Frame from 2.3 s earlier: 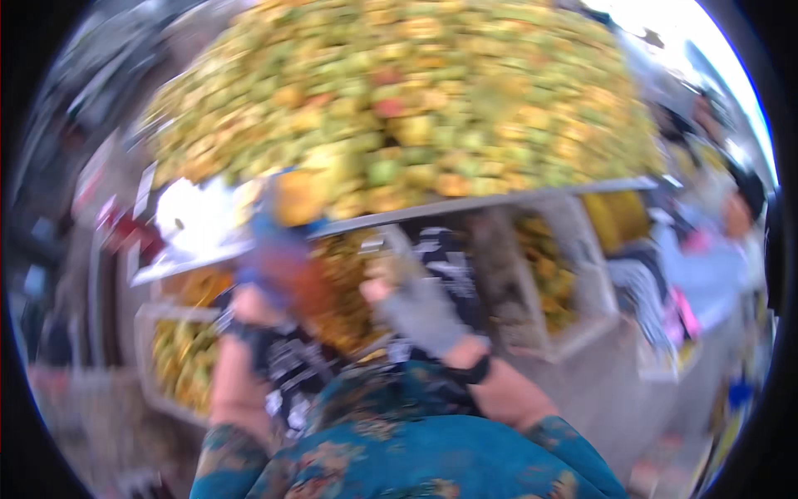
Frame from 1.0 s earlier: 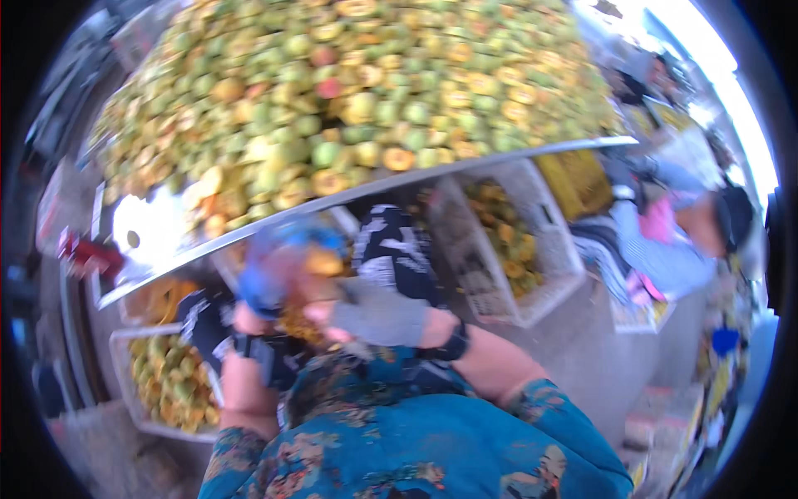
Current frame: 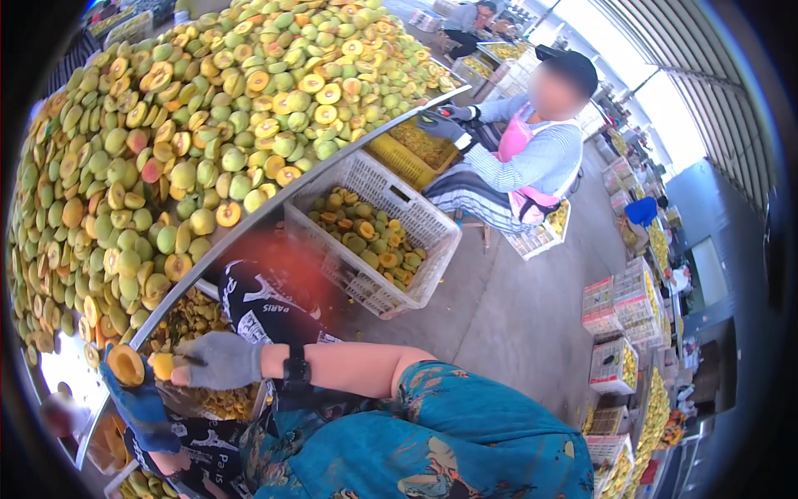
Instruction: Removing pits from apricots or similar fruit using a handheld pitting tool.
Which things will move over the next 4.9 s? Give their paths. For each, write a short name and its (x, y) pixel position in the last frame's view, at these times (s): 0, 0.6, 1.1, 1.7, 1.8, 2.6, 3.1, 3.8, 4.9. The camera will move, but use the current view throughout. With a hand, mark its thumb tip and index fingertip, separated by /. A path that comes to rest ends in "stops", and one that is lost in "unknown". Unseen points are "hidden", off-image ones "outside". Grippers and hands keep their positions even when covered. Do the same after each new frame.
pitting tool with metal loop: (177, 363) (182, 347) (168, 362) (185, 339) (185, 334) (132, 412) (153, 436) (168, 415) (165, 366)
yellow-orange peach half: (126, 366) (156, 380) (149, 447) hidden hidden hidden hidden hidden hidden
green-skinned peach half: (64, 395) (64, 395) (64, 395) (56, 392) (59, 391) (117, 412) (129, 436) (143, 396) (146, 384)
left hand: (133, 361)/(109, 345) (129, 384)/(142, 361) (138, 440)/(136, 432) (60, 384)/(53, 382) (64, 381)/(56, 379) (98, 414)/(103, 391) (94, 457)/(109, 407) (103, 389)/(122, 372) (126, 385)/(125, 368)
right hand: (180, 379)/(188, 367) (184, 356)/(194, 352) (174, 369)/(181, 371) (183, 340)/(197, 350) (184, 336)/(198, 346) (146, 435)/(133, 400) (166, 458)/(156, 430) (180, 434)/(198, 434) (167, 376)/(172, 372)

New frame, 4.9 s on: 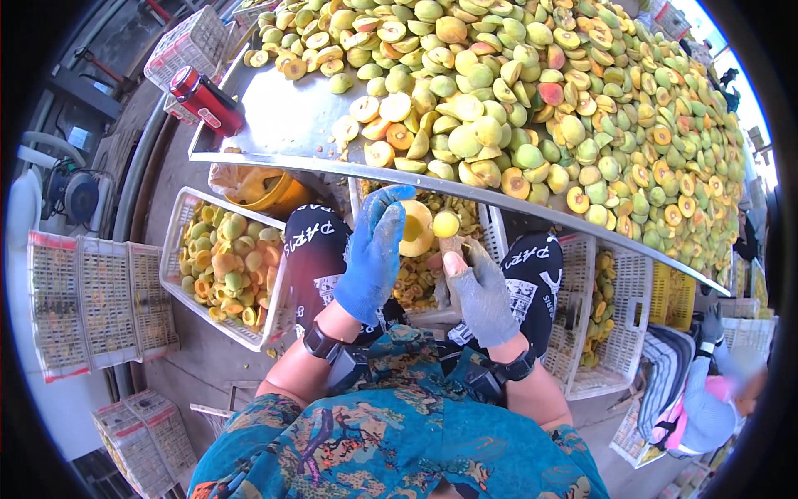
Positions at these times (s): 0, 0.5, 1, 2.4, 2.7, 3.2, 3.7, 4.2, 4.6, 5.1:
pitting tool with metal loop: (450, 242) (439, 244) (454, 243) (407, 223) (388, 219) (373, 217) (377, 220) (381, 222) (397, 221) (469, 220)
green-skinned peach half: (413, 228) (419, 224) (287, 230) hidden hidden hidden hidden hidden hidden hidden
left hand: (399, 208)/(408, 193) (417, 224)/(412, 202) (264, 228)/(273, 208) (191, 251)/(175, 237) (251, 246)/(244, 226) (215, 223)/(207, 212) (232, 262)/(223, 247) (190, 269)/(188, 262) (198, 281)/(198, 277) (345, 105)/(339, 91)
right hand: (449, 254)/(442, 248) (437, 257)/(446, 241) (452, 251)/(452, 250) (400, 225)/(413, 237) (375, 222)/(390, 234) (365, 216)/(385, 230) (372, 216)/(388, 235) (375, 222)/(390, 232) (395, 231)/(401, 232) (457, 240)/(460, 225)

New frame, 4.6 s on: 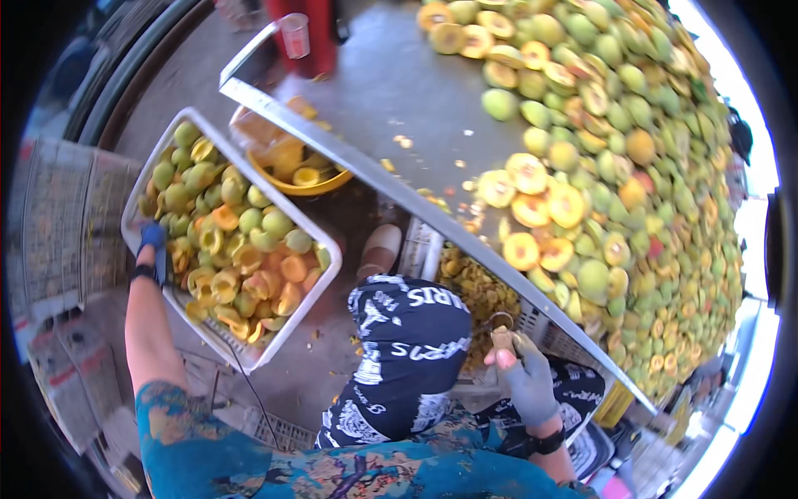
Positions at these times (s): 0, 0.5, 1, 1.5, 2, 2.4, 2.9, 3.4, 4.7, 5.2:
pitting tool with metal loop: (503, 334) (569, 370) (570, 393) (575, 460) (562, 465) (563, 475) (563, 404) (545, 400) (520, 360) (557, 378)
large yellow-green peach half: (565, 205) (565, 205) (606, 319) (598, 467) (589, 463) (588, 471) (536, 393) (528, 415) hidden hidden
small yellow-green peach half: (496, 188) (496, 188) (496, 188) (496, 188) (496, 188) (496, 188) (496, 188) (496, 188) (496, 188) (531, 204)
left hand: (167, 228)/(168, 221) (515, 156)/(507, 123) (611, 332)/(619, 274) (599, 484)/(609, 427) (616, 451)/(603, 436) (619, 446)/(600, 456) (548, 389)/(546, 363) (536, 412)/(536, 382) (473, 184)/(468, 154) (546, 220)/(531, 189)
right hand: (504, 352)/(497, 342) (556, 389)/(556, 366) (561, 411)/(568, 383) (563, 480)/(561, 461) (551, 485)/(544, 466) (569, 478)/(536, 490) (555, 417)/(540, 409) (532, 414)/(547, 401) (514, 371)/(519, 356) (543, 395)/(554, 373)

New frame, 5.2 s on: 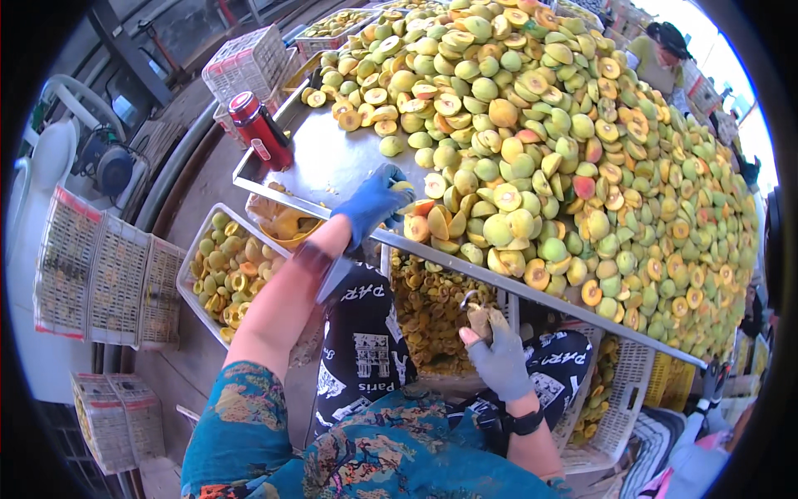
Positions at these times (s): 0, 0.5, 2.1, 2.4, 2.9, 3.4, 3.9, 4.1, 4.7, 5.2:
pitting tool with metal loop: (478, 316) (428, 344) (442, 361) (442, 363) (475, 339) (478, 328) (459, 275) (501, 271) (466, 329) (449, 358)
small yellow-green peach half: (401, 192) (418, 332) (440, 345) (452, 325) hidden hidden hidden hidden hidden hidden
red-blushed orange peach half: (421, 207) (421, 207) (421, 207) (421, 207) (421, 207) (420, 198) (444, 261) (470, 269) (472, 318) (463, 342)
left hand: (411, 196)/(406, 185) (392, 310)/(415, 288) (443, 304)/(460, 349) (440, 276)/(469, 302) (315, 243)/(310, 233) (424, 204)/(412, 192) (455, 260)/(449, 242) (476, 268)/(473, 239) (454, 262)/(490, 284) (476, 304)/(474, 327)
right hand: (463, 331)/(478, 315) (411, 365)/(429, 339) (432, 383)/(430, 399) (435, 380)/(439, 362) (479, 335)/(471, 348) (468, 335)/(470, 337) (456, 284)/(459, 284) (482, 285)/(481, 283) (450, 341)/(465, 326) (436, 370)/(439, 360)

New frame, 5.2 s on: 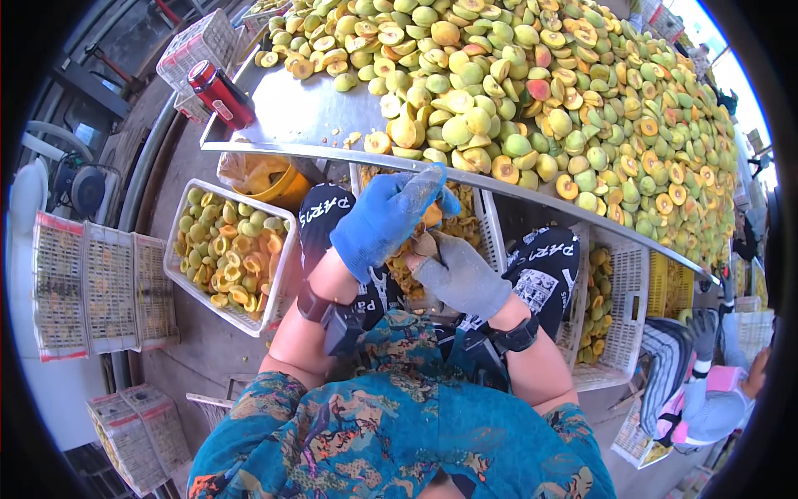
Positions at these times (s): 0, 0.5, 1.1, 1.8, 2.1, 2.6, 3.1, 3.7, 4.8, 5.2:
pitting tool with metal loop: (424, 243) (432, 240) (454, 206) (437, 195) (426, 203) (410, 231) (451, 220) (466, 231) (411, 236) (411, 242)
red-blushed orange peach half: (430, 213) (418, 193) hidden hidden hidden hidden hidden hidden hidden hidden
golden yellow peach half: (405, 132) (405, 132) (405, 132) (394, 146) (412, 175) (409, 200) (417, 187) hidden hidden hidden
orange peach half: (378, 143) (378, 143) (378, 143) (378, 143) (378, 143) (378, 143) (378, 143) (378, 143) (390, 219) (394, 225)
left hand: (434, 172)/(442, 206) (411, 153)/(420, 160) (236, 187)/(219, 180) (379, 131)/(395, 125) (389, 155)/(411, 144) (388, 172)/(417, 177) (408, 169)/(420, 163) (357, 142)/(345, 130) (375, 188)/(405, 194) (380, 203)/(400, 207)
right hand: (411, 256)/(415, 251) (441, 264)/(435, 280) (457, 221)/(443, 216) (428, 208)/(430, 201) (411, 217)/(425, 202) (397, 247)/(412, 234) (469, 227)/(448, 250) (478, 209)/(454, 244) (401, 256)/(423, 222) (404, 260)/(423, 239)

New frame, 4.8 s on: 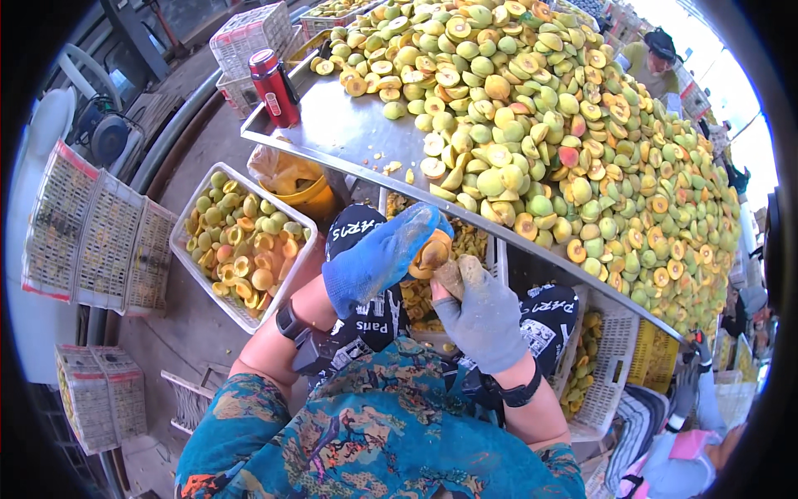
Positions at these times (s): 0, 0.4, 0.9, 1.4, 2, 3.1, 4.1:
pitting tool with metal loop: (446, 271) (441, 277) (435, 282) (482, 258) (464, 278) (466, 284) (470, 270)
orange peach half: (430, 252) (429, 257) (426, 265) (431, 228) (465, 256) (468, 266) (473, 255)
left hand: (430, 223)/(449, 233) (427, 236)/(438, 243) (438, 241)/(437, 235) (419, 186)/(448, 205) (456, 237)/(477, 231) (487, 242)/(478, 262) (490, 229)/(487, 253)
right hand: (434, 287)/(459, 261) (433, 291)/(453, 276) (430, 297)/(445, 279) (464, 267)/(469, 263) (449, 287)/(467, 272) (457, 292)/(458, 290) (460, 279)/(455, 292)

